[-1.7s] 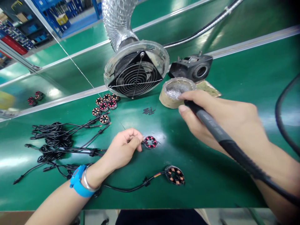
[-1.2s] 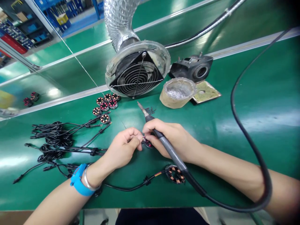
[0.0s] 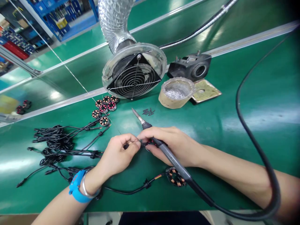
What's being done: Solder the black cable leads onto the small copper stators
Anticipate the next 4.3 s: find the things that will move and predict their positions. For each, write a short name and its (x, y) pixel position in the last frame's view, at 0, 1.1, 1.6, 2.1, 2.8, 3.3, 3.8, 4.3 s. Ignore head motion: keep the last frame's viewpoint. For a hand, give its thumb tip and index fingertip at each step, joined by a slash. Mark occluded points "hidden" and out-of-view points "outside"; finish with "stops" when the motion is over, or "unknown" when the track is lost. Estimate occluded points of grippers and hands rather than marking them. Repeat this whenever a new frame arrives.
soldering iron: (166, 152) (164, 164) (171, 169) (116, 150) (90, 74) (87, 83) (161, 155) (159, 148)
red-copper stator with black cable: (148, 145) (146, 158) (158, 165) (87, 156) (87, 77) (65, 73) stops
copper stator with black cable: (176, 177) (176, 177) (171, 173) (102, 154) (88, 81) (66, 77) stops
small copper stator: (96, 114) (96, 114) (96, 114) (96, 114) (96, 114) (96, 114) (96, 114) (91, 104)
small copper stator: (99, 104) (99, 104) (99, 104) (99, 104) (99, 104) (99, 104) (98, 106) (94, 100)
thin solder wire: (84, 88) (124, 87) (124, 87) (22, 114) (6, 97) (41, 96) (80, 75) (90, 61)
left hand: (140, 142)/(139, 151) (142, 167)/(143, 157) (76, 200)/(81, 179) (4, 195)/(8, 184) (12, 131)/(24, 132) (46, 127)/(55, 126) (96, 112)/(98, 102) (95, 101)/(94, 101)
right hand: (152, 145)/(139, 140) (149, 151)/(138, 148) (158, 180)/(155, 161) (102, 142)/(89, 137) (82, 76)/(85, 71) (82, 76)/(79, 74) (154, 149)/(145, 152) (147, 140)/(142, 138)

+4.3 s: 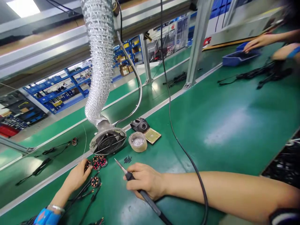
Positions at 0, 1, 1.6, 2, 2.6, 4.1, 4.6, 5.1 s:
soldering iron: (143, 194) (143, 202) (141, 206) (145, 207) (145, 207) (144, 204) stops
small copper stator: (86, 168) (131, 201) (133, 204) (135, 206) (137, 208) (136, 205) stops
small copper stator: (88, 164) (123, 174) stops
thin solder wire: (86, 137) (84, 147) (84, 147) (84, 147) (84, 147) (82, 160) (84, 175) (83, 175)
left hand: (89, 165)/(89, 164) (121, 210)/(126, 209) (134, 208)/(128, 206) (122, 200)/(123, 207) (128, 206)/(127, 210) (130, 211)/(129, 221) (137, 215)/outside (131, 202)/(127, 217)
right hand: (132, 189)/(128, 189) (135, 204)/(127, 196) (135, 208)/(124, 199) (140, 207)/(125, 198) (142, 208)/(124, 196) (141, 206)/(123, 192) (141, 207)/(123, 192) (139, 205)/(123, 192)

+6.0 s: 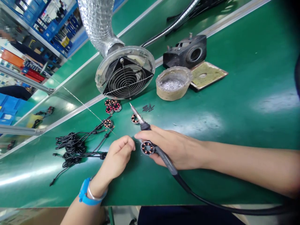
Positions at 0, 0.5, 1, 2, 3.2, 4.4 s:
soldering iron: (162, 154) (166, 149) hidden hidden (172, 149) (162, 144)
small copper stator: (148, 148) (151, 147) hidden hidden (151, 146) (148, 139)
bundled black cable: hidden (59, 168) (61, 175) (58, 191) (40, 210) (78, 178)
bundled black cable: hidden hidden (64, 161) (68, 177) (85, 178) (88, 168)
thin solder wire: (87, 108) (89, 91) (69, 96) (69, 105) (71, 90) (67, 80)
left hand: (136, 143)/(133, 151) (117, 157)/(123, 162) (73, 161)/(74, 164) (84, 176)/(89, 176) (97, 170)/(88, 167) (135, 141)/(138, 148)
right hand: (154, 150)/(136, 140) (155, 149)/(141, 137) unknown

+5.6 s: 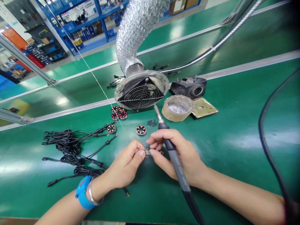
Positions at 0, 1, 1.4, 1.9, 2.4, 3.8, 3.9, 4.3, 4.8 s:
soldering iron: (174, 156) (170, 162) (218, 161) (215, 156) (216, 160) (181, 167) (176, 166) (178, 166) (177, 162)
thin solder wire: (96, 80) (97, 93) (99, 94) (100, 94) (101, 97) (98, 97) (98, 96) (98, 97) (98, 100)
left hand: (144, 150)/(143, 157) (150, 149)/(146, 157) (147, 150)/(145, 154) (146, 150)/(145, 155) (146, 150)/(145, 155) (148, 149)/(144, 157) (149, 150)/(144, 159) (151, 150)/(148, 158) (148, 153)/(147, 157)
right hand: (152, 151)/(151, 139) (153, 150)/(145, 147) (183, 152)/(173, 139) (183, 151)/(182, 150) (187, 155)/(181, 154) (160, 152)/(150, 151) (156, 152)/(148, 152) (159, 153)/(151, 152) (160, 154)/(152, 146)

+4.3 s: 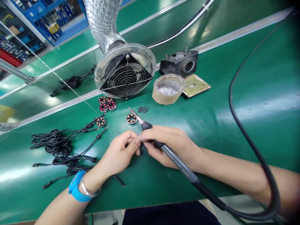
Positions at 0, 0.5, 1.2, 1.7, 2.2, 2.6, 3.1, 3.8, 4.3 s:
soldering iron: (169, 152) (168, 147) (210, 150) (211, 153) (219, 156) (209, 144) (176, 153) (172, 151) (178, 153)
thin solder wire: (73, 89) (74, 93) (77, 94) (78, 95) (80, 96) (77, 93) (74, 95) (75, 92) (76, 97)
right hand: (149, 141)/(140, 142) (151, 141)/(142, 135) (179, 147)/(163, 143) (182, 151)/(169, 152) (186, 152)/(171, 152) (171, 133)/(163, 124) (153, 142)/(145, 143) (153, 147)/(146, 140) (157, 141)/(147, 137)

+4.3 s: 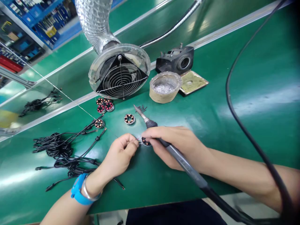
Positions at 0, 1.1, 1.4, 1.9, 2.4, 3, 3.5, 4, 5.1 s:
soldering iron: (174, 153) (206, 161) (219, 157) (211, 161) (185, 126) (167, 150) (168, 149) (165, 148) (160, 150)
small copper stator: (146, 141) (148, 139) (148, 139) (148, 139) (148, 139) (148, 141) (149, 141) (149, 140) (148, 150)
thin solder wire: (73, 101) (72, 100) (72, 101) (71, 100) (71, 101) (72, 100) (77, 97) (70, 100) (78, 84)
left hand: (138, 140)/(134, 148) (138, 141)/(135, 150) (138, 141)/(135, 150) (139, 141)/(136, 151) (138, 137)/(137, 146) (139, 146)/(135, 150) (142, 145)/(142, 150) (140, 145)/(144, 148) (143, 159)/(146, 148)
right hand: (154, 141)/(143, 137) (178, 156)/(165, 159) (183, 149)/(172, 150) (181, 155)/(166, 156) (170, 110)/(163, 101) (151, 143)/(146, 141) (150, 143)/(146, 141) (148, 142)/(142, 139) (147, 144)/(137, 137)

